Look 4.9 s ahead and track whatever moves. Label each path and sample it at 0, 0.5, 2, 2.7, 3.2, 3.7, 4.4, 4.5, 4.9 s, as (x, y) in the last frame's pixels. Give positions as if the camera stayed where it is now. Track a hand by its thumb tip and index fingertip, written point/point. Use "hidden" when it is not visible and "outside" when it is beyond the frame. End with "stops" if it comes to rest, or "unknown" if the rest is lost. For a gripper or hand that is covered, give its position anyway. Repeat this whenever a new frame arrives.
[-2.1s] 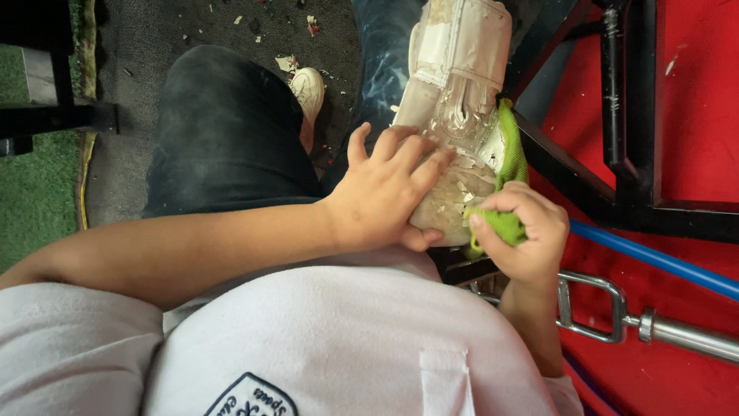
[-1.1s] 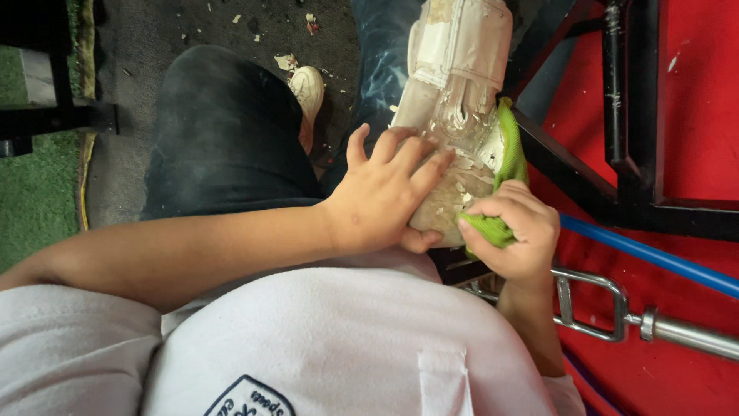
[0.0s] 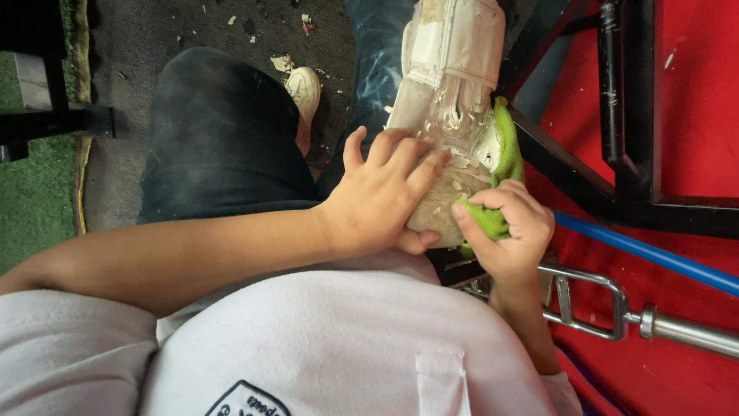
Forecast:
green cloth: (488, 218) (488, 217) (505, 221) (490, 220) (492, 215) stops
right hand: (454, 200)/(472, 203) (459, 196)/(474, 200) (478, 204)/(491, 210) (455, 203)/(474, 209) (463, 197)/(476, 202) (468, 195)/(481, 198) (459, 202)/(477, 209) (463, 196)/(479, 202) (460, 197)/(476, 201)

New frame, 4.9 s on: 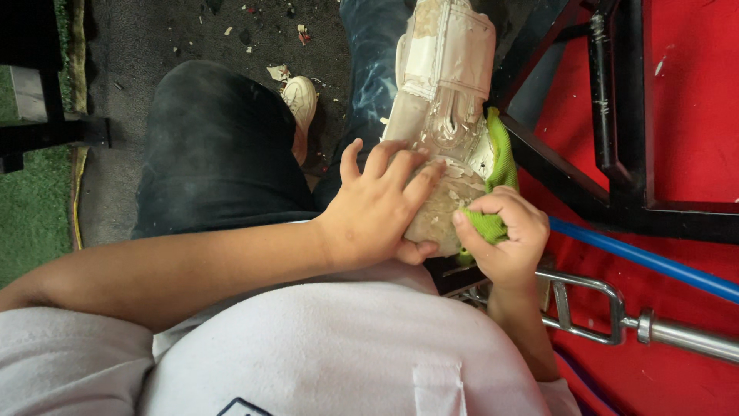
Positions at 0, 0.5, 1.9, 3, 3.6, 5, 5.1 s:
green cloth: (486, 224) (490, 222) (492, 216) (509, 215) (470, 246) (510, 229) (488, 237)
right hand: (455, 209)/(471, 213) (462, 207)/(475, 212) (464, 201)/(475, 202) (483, 198)/(492, 198) (441, 233)/(442, 228) (489, 213)/(496, 205) (461, 221)/(469, 214)

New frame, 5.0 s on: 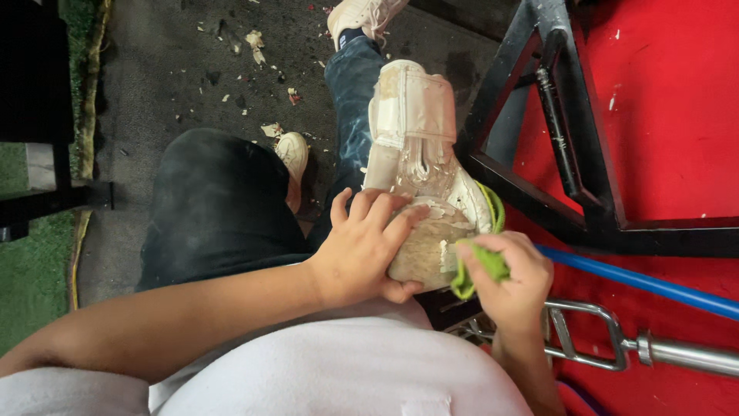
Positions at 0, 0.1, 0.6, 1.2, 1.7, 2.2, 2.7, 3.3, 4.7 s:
green cloth: (486, 262) (467, 272) (478, 260) (466, 265) (473, 260) (478, 254) (472, 262) (472, 253) (468, 263)
right hand: (466, 250)/(470, 242) (441, 259)/(448, 252) (454, 247)/(463, 240) (441, 252)/(452, 247) (454, 245)/(462, 241) (459, 238)/(467, 238) (451, 252)/(458, 247) (453, 239)/(461, 236) (442, 253)/(453, 247)

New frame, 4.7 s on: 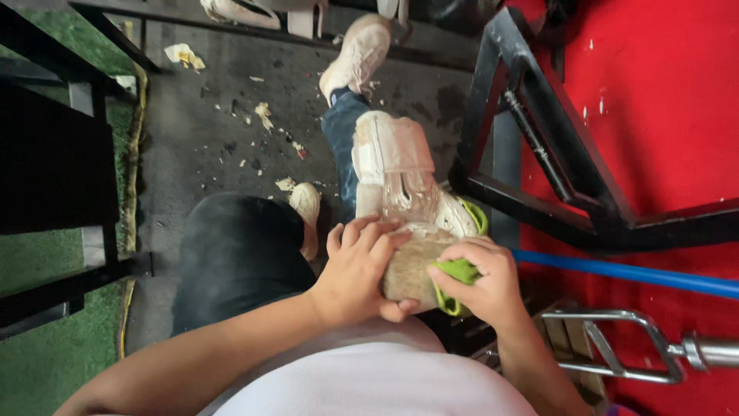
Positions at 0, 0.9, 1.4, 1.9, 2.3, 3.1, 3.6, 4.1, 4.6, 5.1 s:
green cloth: (456, 273) (464, 268) (470, 269) (460, 284) (457, 288) (459, 289) (456, 282) (461, 274) stops
right hand: (430, 268)/(439, 260) (440, 262)/(448, 257) (444, 261)/(452, 258) (426, 283)/(439, 279) (424, 288)/(436, 284) (429, 288)/(439, 283) (428, 279)/(438, 272) (439, 264)/(444, 261) stops

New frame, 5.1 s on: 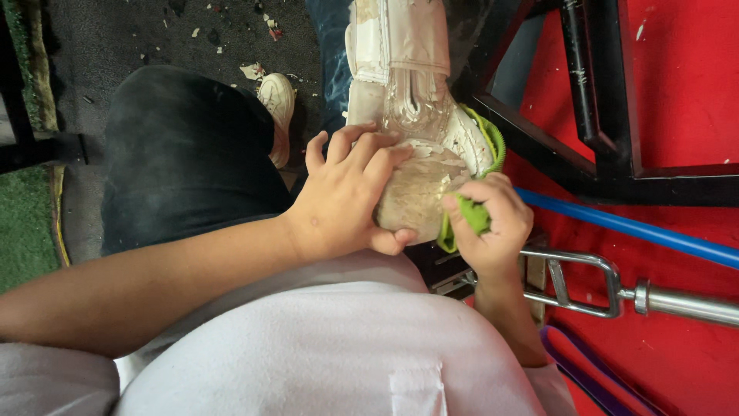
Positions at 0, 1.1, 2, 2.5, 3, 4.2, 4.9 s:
green cloth: (470, 215) (486, 224) (470, 217) (465, 227) (489, 213) (467, 229) (477, 207)
right hand: (444, 196)/(456, 197) (450, 215)/(461, 212) (445, 197)/(457, 198) (431, 216)/(443, 214) (463, 193)/(476, 196) (428, 219)/(445, 214) (452, 189)/(465, 191)

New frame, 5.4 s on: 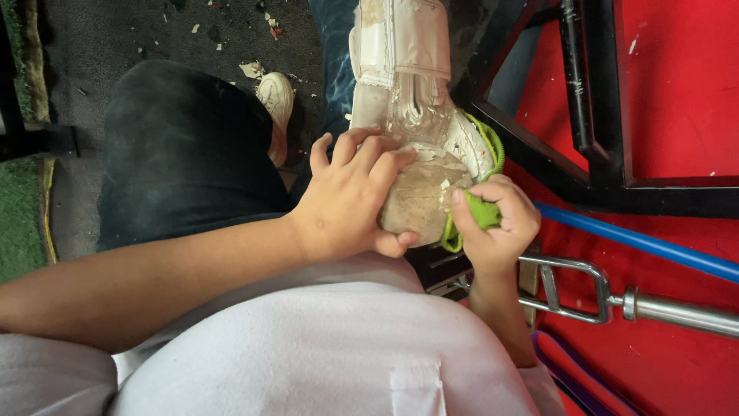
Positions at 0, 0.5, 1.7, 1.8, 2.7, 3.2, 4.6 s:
green cloth: (479, 211) (480, 210) (464, 222) (466, 219) (496, 210) (472, 209) (472, 214)
right hand: (456, 190)/(468, 197) (456, 186)/(467, 193) (436, 205)/(450, 206) (437, 200)/(452, 203) (467, 192)/(483, 193) (445, 190)/(462, 189) (440, 201)/(456, 204)

